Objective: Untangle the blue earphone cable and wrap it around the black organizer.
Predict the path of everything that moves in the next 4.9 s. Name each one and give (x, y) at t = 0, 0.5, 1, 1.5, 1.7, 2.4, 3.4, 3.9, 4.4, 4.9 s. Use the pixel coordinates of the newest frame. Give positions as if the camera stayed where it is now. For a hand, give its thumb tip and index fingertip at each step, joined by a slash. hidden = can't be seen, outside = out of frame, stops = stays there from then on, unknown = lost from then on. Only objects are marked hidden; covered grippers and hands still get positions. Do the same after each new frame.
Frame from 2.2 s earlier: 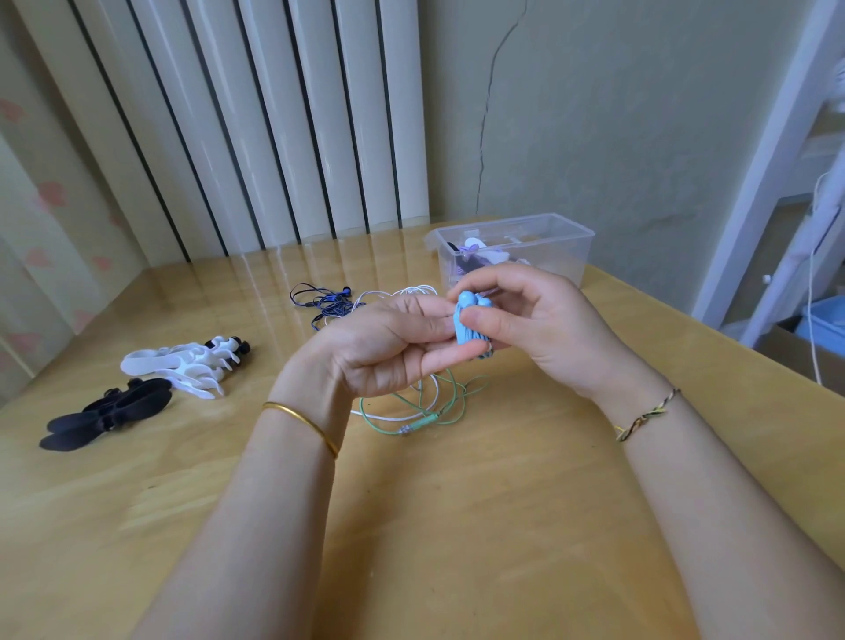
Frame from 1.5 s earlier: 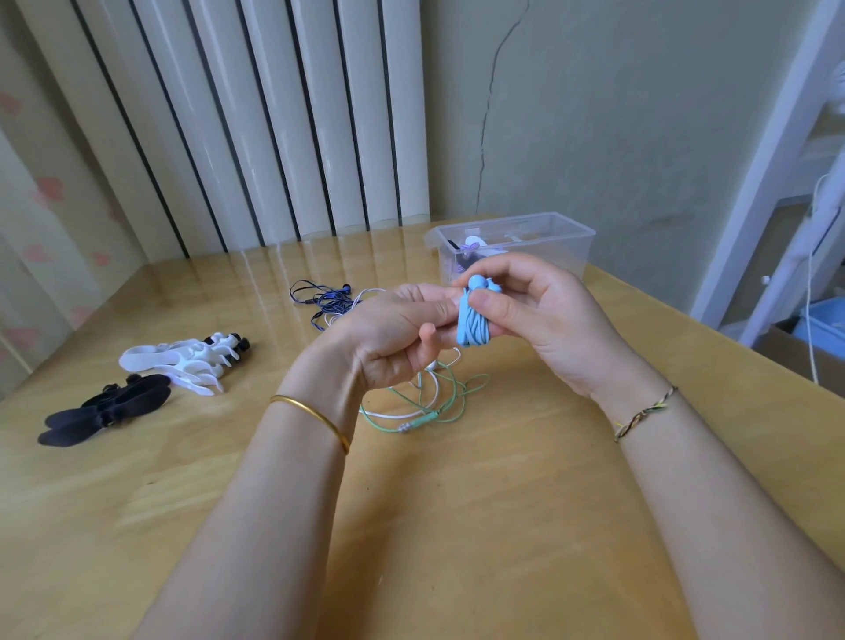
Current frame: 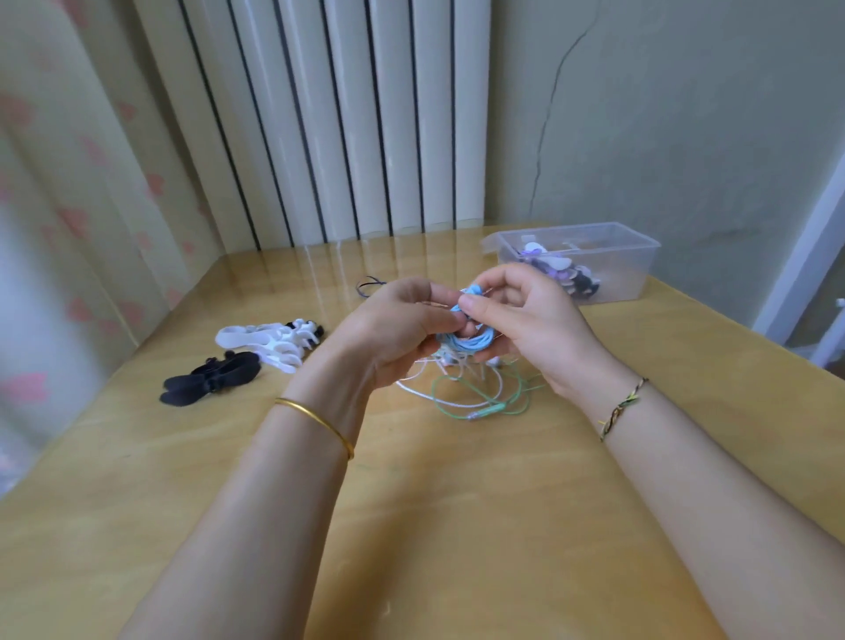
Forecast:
light blue earphones: (467, 327) (388, 350) (385, 348) (356, 356) (345, 344) (337, 353) (417, 351) (422, 352) stops
black cable organizer: (214, 380) (214, 380) (214, 380) (214, 380) (214, 380) (247, 350) (369, 418) (381, 422) (383, 419) (382, 433)
left hand: (464, 322)/(474, 312) (389, 339)/(394, 347) (374, 326)/(366, 323) (347, 334)/(341, 337) (316, 315)/(312, 326) (245, 350)/(223, 364) (358, 433)/(384, 394) (400, 454)/(379, 406) (411, 409)/(353, 408) (372, 383)/(359, 413)
right hand: (460, 300)/(468, 292) (372, 329)/(367, 295) (383, 311)/(383, 318) (353, 340)/(356, 334) (350, 334)/(347, 329) (341, 341)/(338, 338) (422, 341)/(422, 334) stops

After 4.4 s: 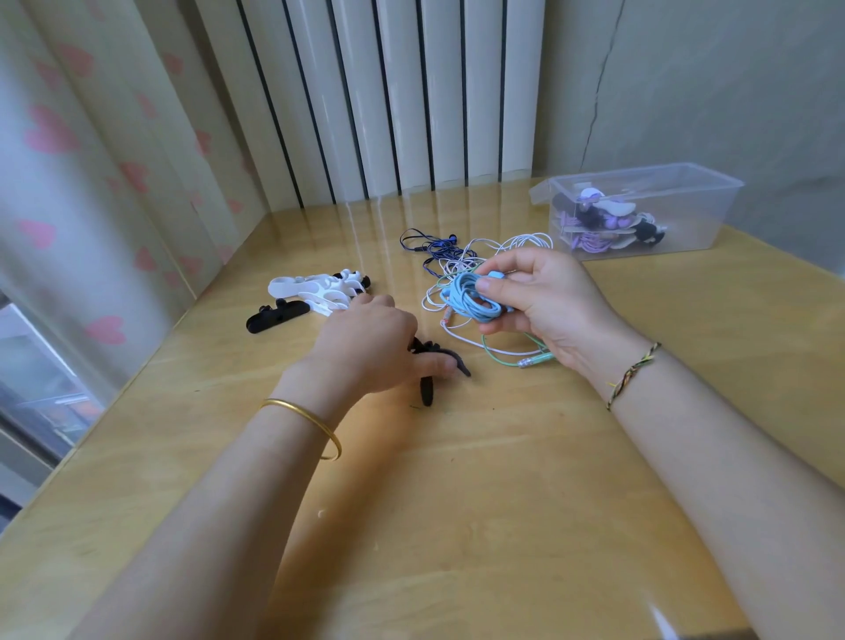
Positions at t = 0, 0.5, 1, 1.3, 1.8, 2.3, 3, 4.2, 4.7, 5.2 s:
light blue earphones: (471, 296) (470, 299) (477, 293) (484, 290) (509, 265) (503, 271) (491, 273) (470, 282) stops
black cable organizer: (429, 364) (428, 377) (438, 387) (441, 380) (451, 319) (461, 301) (460, 311) (467, 303) stops
left hand: (457, 355)/(398, 353) (418, 328)/(406, 358) (444, 414)/(446, 369) (463, 398)/(443, 358) (466, 321)/(465, 308) (483, 293)/(484, 300) (478, 300)/(487, 292) (461, 307)/(480, 281) (465, 312)/(476, 283) (460, 302)/(480, 284)
right hand: (476, 287)/(477, 282) (474, 288)/(475, 282) (481, 284)/(483, 278) (488, 280)/(490, 274) (510, 253)/(513, 249) (506, 256)/(503, 246) (497, 256)/(494, 247) (479, 264)/(472, 253) (479, 264)/(470, 253) (479, 272)/(469, 258)

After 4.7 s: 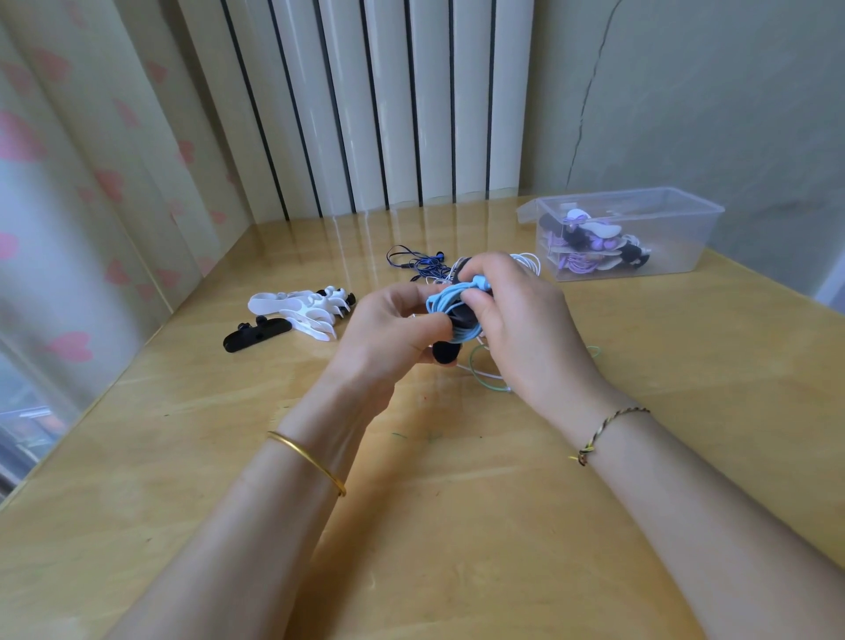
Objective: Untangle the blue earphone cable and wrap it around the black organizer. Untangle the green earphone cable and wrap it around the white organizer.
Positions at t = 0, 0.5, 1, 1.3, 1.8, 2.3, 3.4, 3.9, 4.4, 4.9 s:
light blue earphones: (457, 305) (462, 303) (467, 301) (466, 305) (470, 301) (466, 300) (545, 250) (629, 158) (624, 219) (624, 219)
black cable organizer: (456, 326) (453, 324) (462, 321) (461, 323) (460, 323) (455, 331) (533, 231) (627, 153) (643, 226) (643, 226)
green earphones: (490, 376) (490, 376) (490, 376) (490, 376) (490, 376) (490, 376) (490, 376) (490, 376) (490, 376) (518, 371)
left hand: (452, 336)/(464, 306) (447, 325)/(468, 306) (458, 321)/(471, 291) (461, 316)/(450, 260) (466, 319)/(470, 282) (454, 313)/(477, 297) (531, 218)/(525, 225) (583, 174)/(593, 164) (544, 214)/(559, 196) (495, 307)/(519, 305)
right hand: (468, 287)/(458, 275) (467, 295)/(457, 281) (482, 290)/(466, 278) (478, 291)/(467, 280) (482, 286)/(475, 276) (478, 286)/(470, 277) (534, 230)/(552, 232) (629, 144)/(642, 133) (609, 202)/(622, 199) (547, 308)/(534, 309)

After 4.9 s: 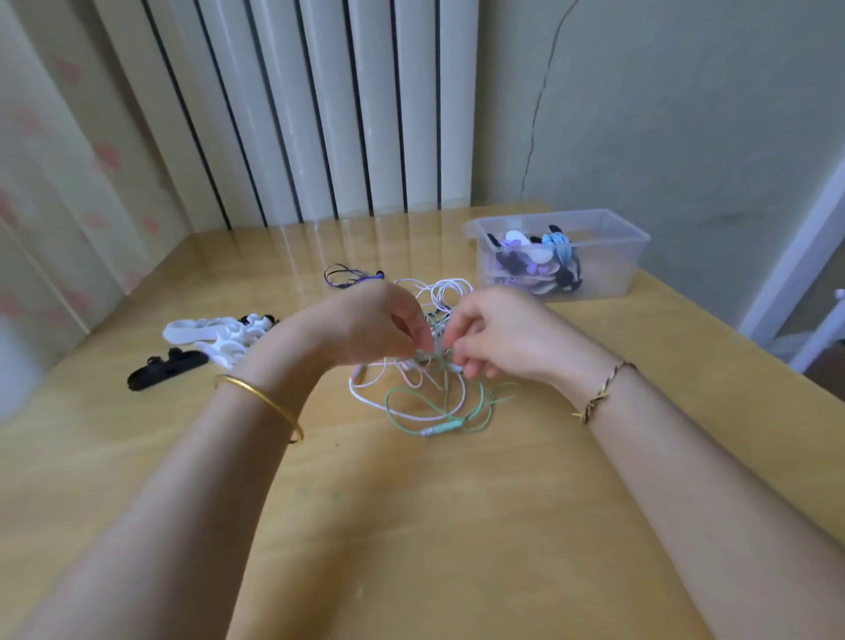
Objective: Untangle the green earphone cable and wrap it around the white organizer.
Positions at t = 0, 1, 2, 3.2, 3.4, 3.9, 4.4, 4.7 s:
green earphones: (446, 402) (543, 298) (542, 355) (559, 366) (552, 378) (535, 375) (535, 397) (510, 406)
left hand: (411, 347)/(434, 345) (457, 325)/(454, 336) (444, 301)/(438, 303) (382, 220)/(410, 212) (408, 240)/(430, 245) (474, 286)/(483, 251) (445, 371)/(468, 351) (428, 352)/(448, 345)
right hand: (466, 346)/(450, 349) (547, 256)/(533, 259) (570, 227)/(553, 262) (589, 322)/(580, 320) (530, 336)/(525, 341) (484, 281)/(497, 315) (484, 339)/(505, 321) (458, 379)/(464, 382)

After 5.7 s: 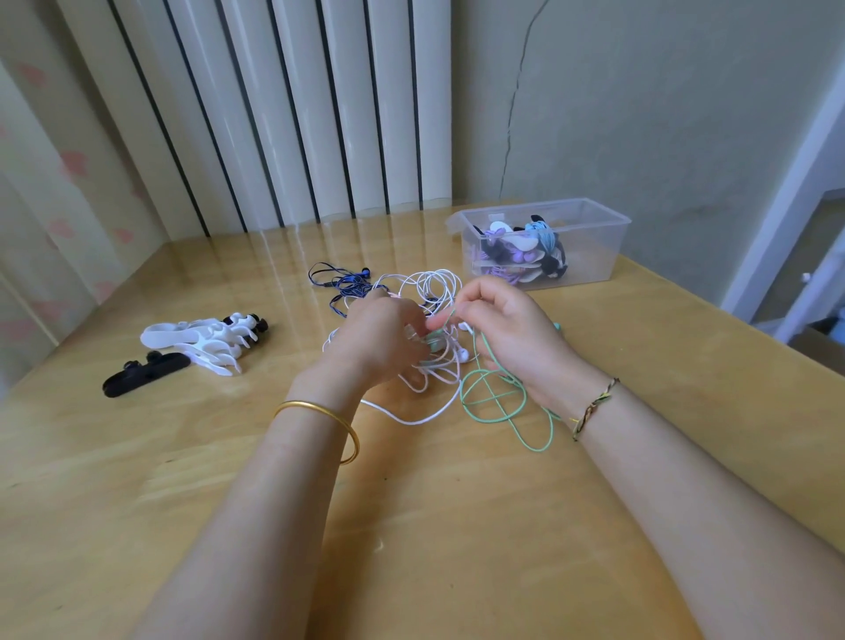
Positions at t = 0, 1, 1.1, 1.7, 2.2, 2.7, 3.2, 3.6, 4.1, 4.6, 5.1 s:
green earphones: (499, 387) (497, 392) (497, 392) (589, 378) (559, 334) (560, 305) (543, 302) (545, 346) (549, 373) (544, 301) (463, 295)
left hand: (426, 346)/(427, 329) (418, 328)/(411, 335) (418, 330)/(411, 334) (551, 349)/(539, 344) (486, 298)/(495, 288) (481, 229)/(487, 209) (381, 130)/(416, 90) (473, 318)/(474, 309) (530, 410)/(510, 404) (441, 206)/(458, 231) (305, 118)/(309, 116)
right hand: (459, 311)/(461, 316) (456, 323)/(451, 322) (457, 316)/(454, 315) (570, 282)/(572, 287) (586, 279)/(591, 296) (610, 292)/(619, 297) (636, 252)/(620, 249) (631, 182)/(619, 181) (657, 127)/(624, 109) (626, 290)/(605, 260) (635, 345)/(630, 327)

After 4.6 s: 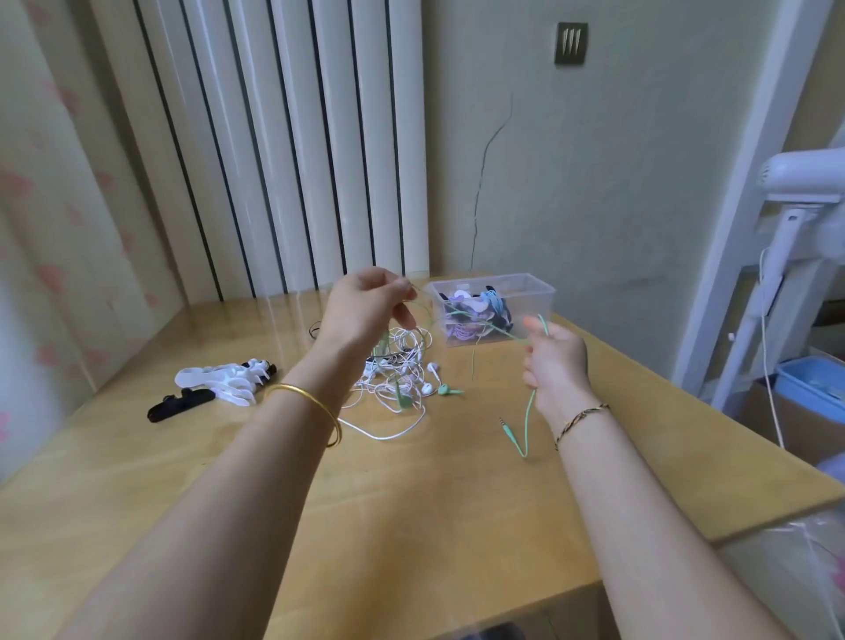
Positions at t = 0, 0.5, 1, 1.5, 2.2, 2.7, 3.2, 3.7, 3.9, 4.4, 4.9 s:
green earphones: (475, 343) (422, 339) (400, 355) (436, 363) (460, 287) (469, 346) (486, 300) (488, 288) (481, 289) (481, 301) (510, 287)
left hand: (404, 282)/(414, 297) (326, 236)/(329, 238) (376, 230)/(391, 234) (412, 241)/(420, 245) (343, 253)/(356, 247) (379, 251)/(377, 252) (390, 274)/(392, 256) (440, 280)/(448, 290) (455, 281)/(427, 258) (447, 283)/(442, 279) (352, 278)/(370, 268)
right hand: (535, 337)/(522, 317) (551, 378)/(550, 366) (526, 360)/(545, 343) (416, 340)/(426, 350) (535, 280)/(522, 277) (508, 312)/(507, 309) (490, 296)/(482, 303) (493, 277)/(481, 283) (476, 285)/(469, 288) (478, 303)/(476, 297) (528, 281)/(531, 280)

